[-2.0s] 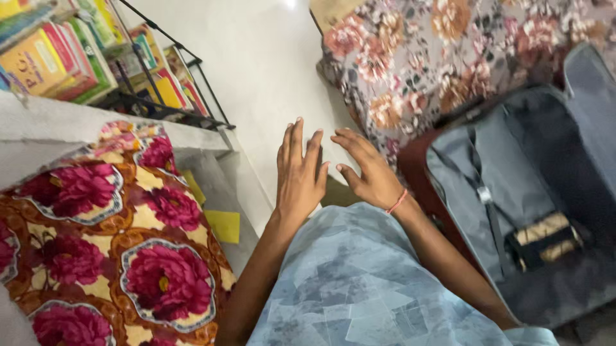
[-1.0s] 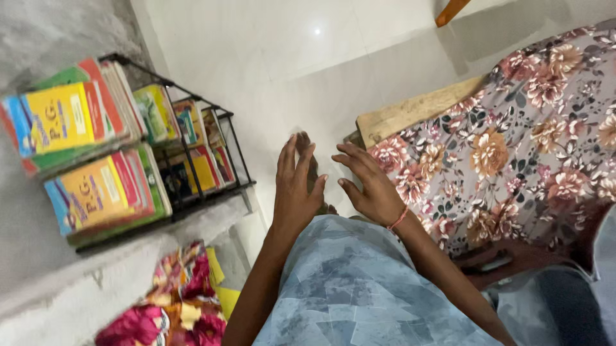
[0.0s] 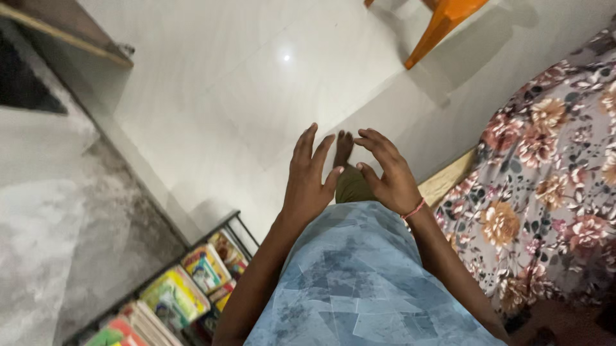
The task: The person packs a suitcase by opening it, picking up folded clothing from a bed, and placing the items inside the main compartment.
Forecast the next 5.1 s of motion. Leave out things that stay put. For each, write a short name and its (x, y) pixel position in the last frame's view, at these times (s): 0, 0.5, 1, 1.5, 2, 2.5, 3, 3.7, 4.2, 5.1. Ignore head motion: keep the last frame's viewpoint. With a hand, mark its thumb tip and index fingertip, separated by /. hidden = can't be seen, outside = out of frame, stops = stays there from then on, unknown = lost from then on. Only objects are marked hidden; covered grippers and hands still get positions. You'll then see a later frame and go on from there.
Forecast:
left hand: (339, 171)/(331, 137) (423, 31)/outside outside outside outside outside outside outside outside outside
right hand: (358, 166)/(355, 140) (460, 22)/outside outside outside outside outside outside outside outside outside

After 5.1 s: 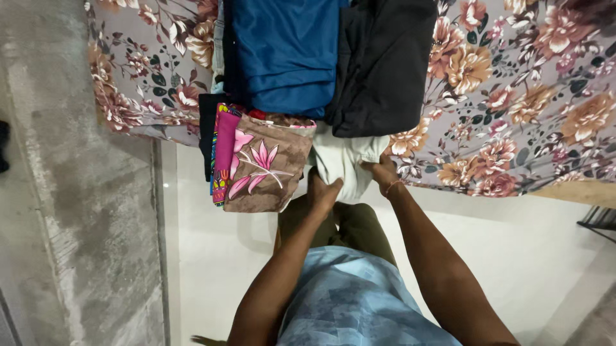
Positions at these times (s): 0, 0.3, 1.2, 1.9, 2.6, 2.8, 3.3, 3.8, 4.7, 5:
folded off-white garment: (346, 161) (354, 174) (417, 271) (438, 345) outside outside outside outside outside outside
left hand: (342, 181)/(323, 170) (354, 203)/(335, 181) (377, 314)/(382, 263) outside/(423, 289) outside/(558, 306) outside/(595, 312) outside outside outside outside
right hand: (361, 164)/(364, 154) (372, 178)/(367, 171) (449, 283)/(436, 244) outside/(468, 326) outside outside outside outside outside outside

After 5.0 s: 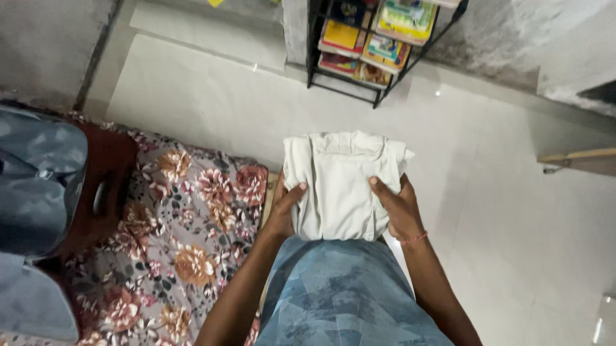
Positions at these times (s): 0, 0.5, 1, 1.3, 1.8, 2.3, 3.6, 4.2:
folded off-white garment: (343, 186) (332, 111) (332, 34) (319, 16) outside outside outside outside
left hand: (305, 186)/(301, 159) (298, 117)/(286, 101) (304, 48)/(281, 48) (293, 34)/(270, 40) (223, 9)/(209, 19) outside/(113, 7) outside outside
right hand: (372, 178)/(377, 162) (356, 91)/(355, 81) outside outside outside outside outside outside

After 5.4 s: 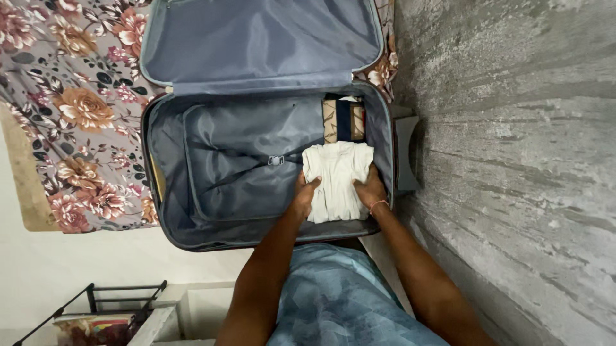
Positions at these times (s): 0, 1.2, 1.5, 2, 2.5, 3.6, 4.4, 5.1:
left hand: (320, 179)/(313, 166) (296, 231)/(285, 207) (239, 293)/(211, 264) outside outside outside outside outside
right hand: (354, 181)/(372, 162) (315, 217)/(311, 188) (241, 268)/(221, 246) (156, 331)/(122, 326) outside outside outside outside

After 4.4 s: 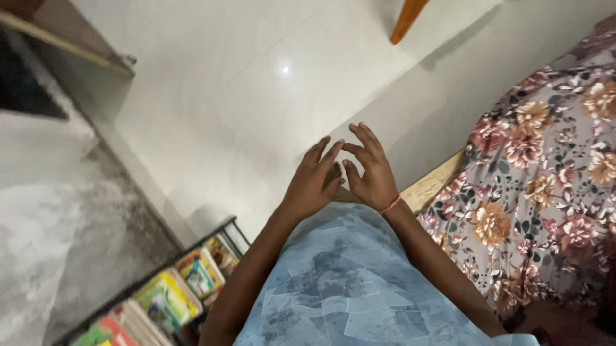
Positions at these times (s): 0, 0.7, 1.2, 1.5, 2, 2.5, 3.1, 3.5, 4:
left hand: (342, 180)/(341, 139) (435, 94)/(464, 50) outside outside outside outside outside outside outside
right hand: (348, 162)/(343, 145) (449, 83)/(458, 62) outside outside outside outside outside outside outside

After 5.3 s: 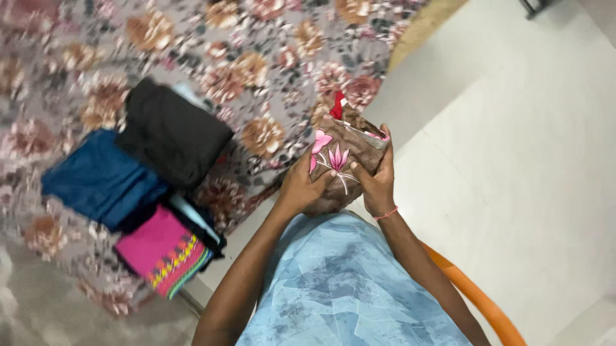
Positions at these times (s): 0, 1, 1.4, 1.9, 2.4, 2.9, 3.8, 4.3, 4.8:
brown cloth with pink flowers: (345, 161) (559, 72) outside outside outside outside outside outside outside
left hand: (335, 173)/(318, 140) (558, 55)/(584, 25) outside outside outside outside outside outside outside
right hand: (353, 165)/(382, 126) (605, 58)/outside outside outside outside outside outside outside outside

